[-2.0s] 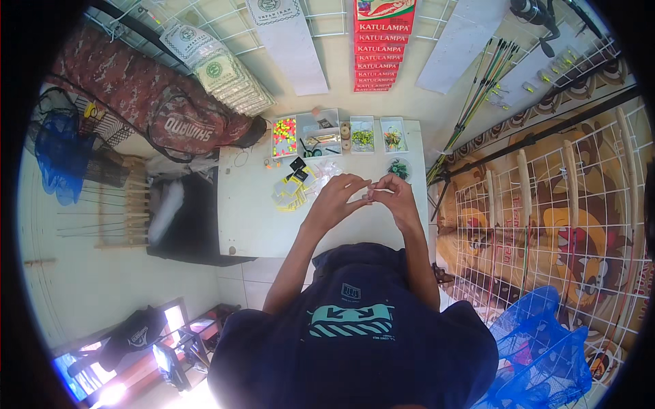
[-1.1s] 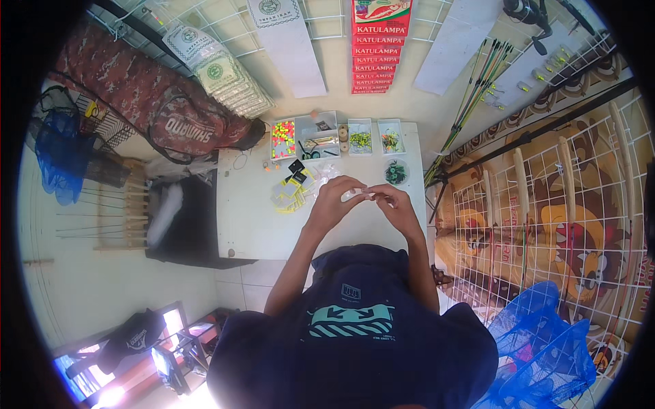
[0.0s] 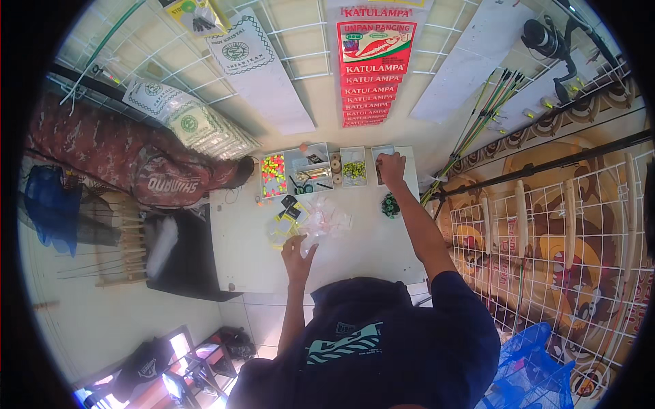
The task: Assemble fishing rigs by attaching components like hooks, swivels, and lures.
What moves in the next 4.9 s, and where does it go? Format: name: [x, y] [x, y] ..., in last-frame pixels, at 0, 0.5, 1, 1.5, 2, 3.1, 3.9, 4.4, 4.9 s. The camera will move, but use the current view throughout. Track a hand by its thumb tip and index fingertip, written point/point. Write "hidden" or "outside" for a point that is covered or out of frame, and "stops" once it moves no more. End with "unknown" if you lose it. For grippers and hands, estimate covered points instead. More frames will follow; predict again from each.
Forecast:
small clear plastic bag: [307, 245] [316, 226] [343, 215] hidden hidden hidden hidden hidden hidden
small yellow and orange float rig: hidden hidden [378, 184] [366, 211] [318, 196] [326, 204] [346, 212] [325, 201] [314, 200]
left hand: [317, 247]/[305, 236] [329, 225]/[321, 216] [361, 212]/[357, 202] [360, 211]/[362, 205] [311, 195]/[312, 194] [323, 206]/[324, 203] [342, 212]/[341, 208] [322, 205]/[321, 199] [315, 208]/[311, 199]
right hand: [379, 164]/[378, 163] [391, 154]/[390, 152] [384, 189]/[383, 185] [367, 211]/[366, 209] [384, 159]/[386, 159] [387, 154]/[384, 149] [348, 217]/[349, 214] [382, 194]/[381, 192] [379, 161]/[382, 161]

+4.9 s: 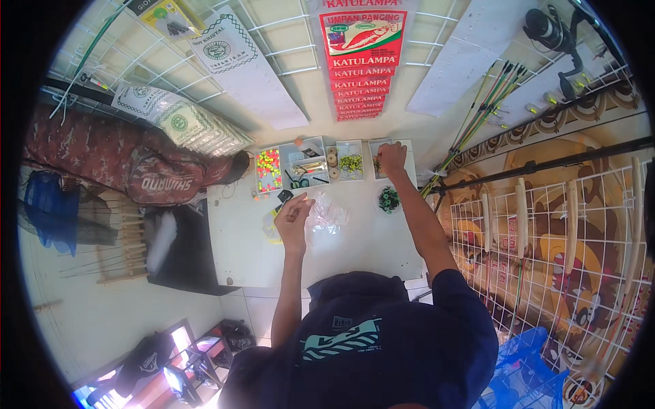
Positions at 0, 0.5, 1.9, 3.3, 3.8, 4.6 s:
small yellow and orange float rig: [309, 195] [310, 196] [309, 202] [325, 216] [313, 230] [280, 244]
left hand: [309, 204]/[305, 195] [311, 204]/[307, 195] [311, 210]/[308, 200] [324, 219]/[323, 210] [308, 231]/[306, 224] [276, 245]/[276, 238]
right hand: [378, 154]/[380, 155] [383, 162]/[384, 161] [383, 155]/[384, 153] [335, 220]/[335, 215] [330, 241]/[328, 234] [291, 253]/[286, 247]

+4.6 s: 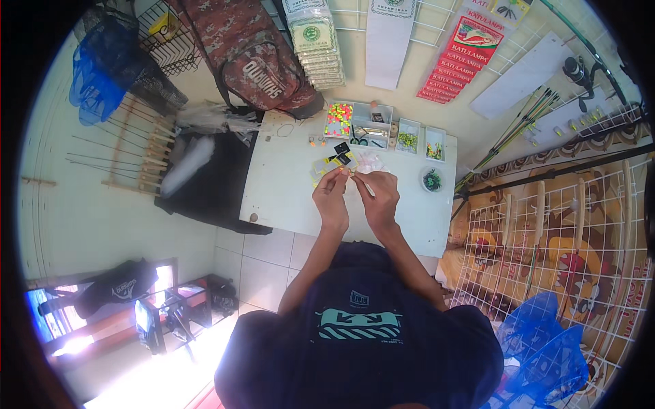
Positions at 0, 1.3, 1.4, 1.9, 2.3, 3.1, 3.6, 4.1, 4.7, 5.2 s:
small yellow and orange float rig: [349, 172] [353, 164] [351, 166] [352, 172] [355, 177] [359, 177] [362, 178] [362, 179] [352, 176] [358, 178]
left hand: [344, 172]/[343, 168] [349, 166]/[353, 166] [350, 167]/[355, 169] [347, 172]/[350, 173] [353, 184]/[354, 179] [354, 186]/[355, 181] [353, 187]/[354, 182] [354, 187]/[354, 183] [349, 176]/[352, 174] [355, 187]/[357, 184]
right hand: [356, 183]/[358, 173] [356, 159]/[357, 154] [358, 158]/[360, 152] [375, 162]/[377, 160] [360, 177]/[356, 176] [362, 175]/[365, 169] [367, 172]/[373, 162] [372, 171]/[379, 162] [356, 180]/[355, 176] [360, 175]/[357, 177]

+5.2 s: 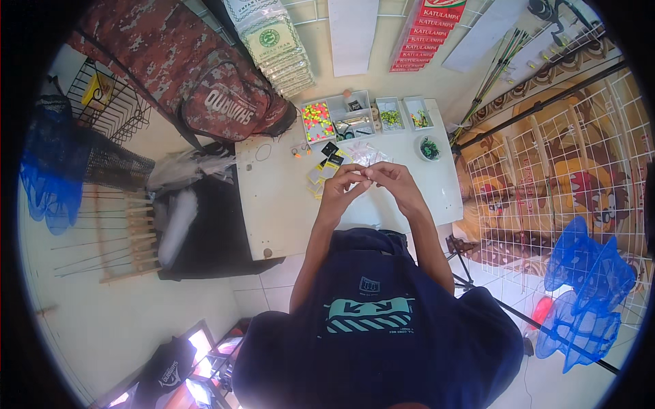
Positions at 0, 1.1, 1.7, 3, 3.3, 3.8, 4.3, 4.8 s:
left hand: [367, 186]/[368, 182] [361, 171]/[362, 170] [350, 161]/[342, 150] [356, 167]/[352, 153] [358, 163]/[351, 155] [360, 166]/[353, 162] [366, 173]/[366, 163] [363, 173]/[363, 167]

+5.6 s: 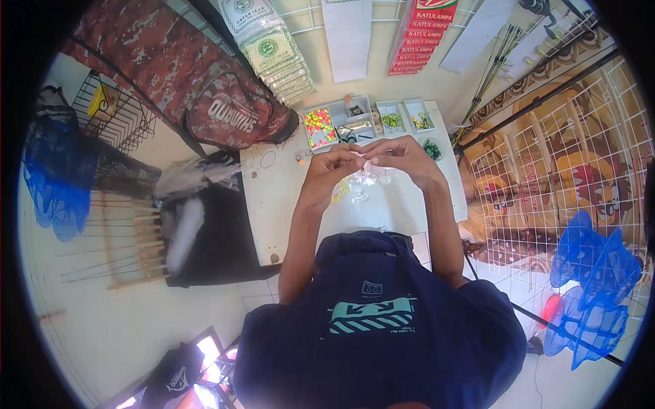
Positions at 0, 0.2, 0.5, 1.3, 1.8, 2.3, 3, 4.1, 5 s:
small yellow and orange float rig: [361, 157] [361, 155] [360, 157] [383, 173] [403, 197] [397, 194] [394, 195] [370, 202] [369, 197]
left hand: [361, 165]/[363, 163] [359, 160]/[361, 158] [360, 158]/[362, 157] [364, 193]/[354, 178] [366, 207]/[358, 192] [369, 204]/[359, 192] [368, 202]/[362, 196] [363, 201]/[363, 191] [360, 188]/[363, 181]
right hand: [373, 164]/[366, 157] [370, 161]/[365, 157] [369, 166]/[363, 159] [387, 173]/[387, 171] [405, 198]/[405, 197] [398, 195]/[399, 193] [396, 196]/[397, 196] [371, 197]/[370, 197] [372, 195]/[369, 194]

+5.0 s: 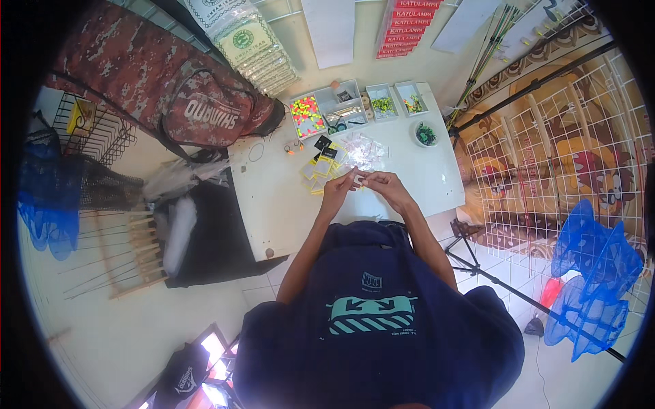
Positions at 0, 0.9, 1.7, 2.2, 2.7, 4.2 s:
small clear plastic bag: [357, 179] [358, 171] [360, 167] stops
small yellow and orange float rig: [362, 185] [369, 164] [369, 157] [376, 157] [375, 159] [370, 165]
left hand: [353, 176]/[356, 168] [359, 180]/[356, 163] [366, 176]/[358, 154] [365, 177]/[360, 157] [368, 177]/[361, 157] [372, 176]/[364, 155]
right hand: [365, 183]/[363, 182] [377, 159]/[371, 158] [376, 154]/[372, 155] [381, 154]/[384, 151] [380, 156]/[381, 154] [374, 159]/[375, 159]

